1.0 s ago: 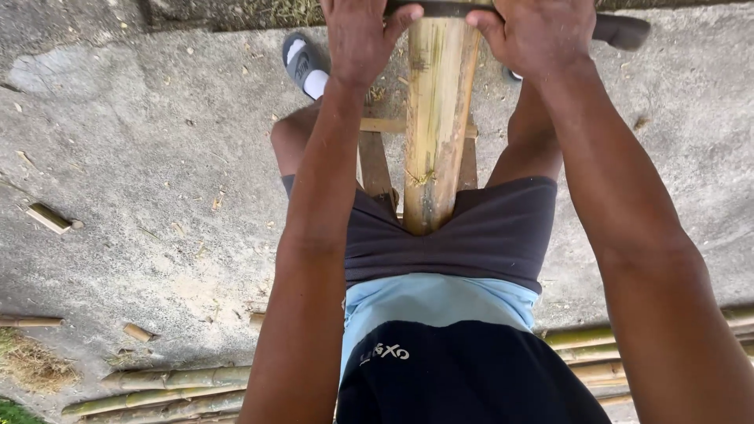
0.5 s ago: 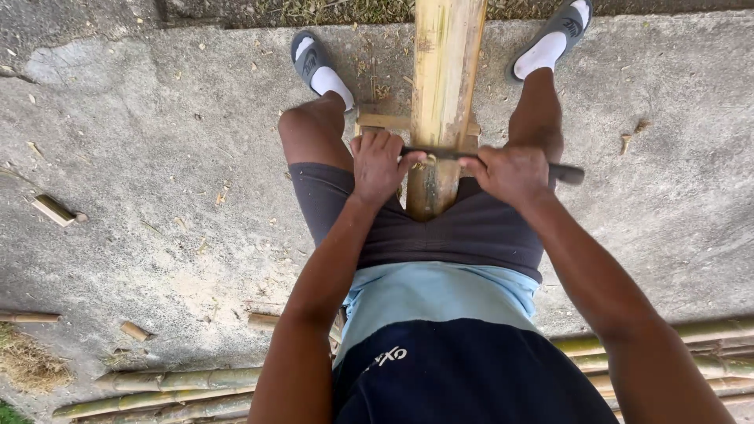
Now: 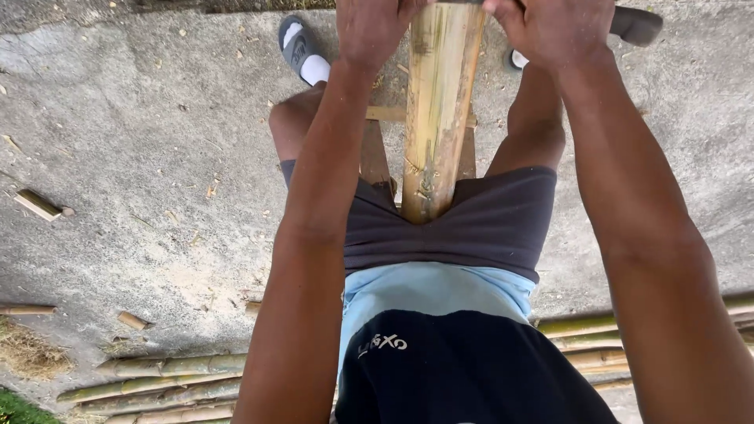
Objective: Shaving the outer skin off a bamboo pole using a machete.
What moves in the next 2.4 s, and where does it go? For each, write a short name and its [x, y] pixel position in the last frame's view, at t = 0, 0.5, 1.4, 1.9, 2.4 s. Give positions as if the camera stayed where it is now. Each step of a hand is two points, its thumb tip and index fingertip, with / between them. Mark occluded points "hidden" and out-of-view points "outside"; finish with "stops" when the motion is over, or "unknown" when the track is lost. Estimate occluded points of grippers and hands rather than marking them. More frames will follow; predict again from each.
dark machete: [483, 4] [468, 168] [475, 100] [477, 131] [479, 85]
right hand: [494, 18]/[516, 8] [466, 170]/[497, 177] [460, 106]/[496, 116] [471, 139]/[503, 150] [470, 91]/[502, 90]

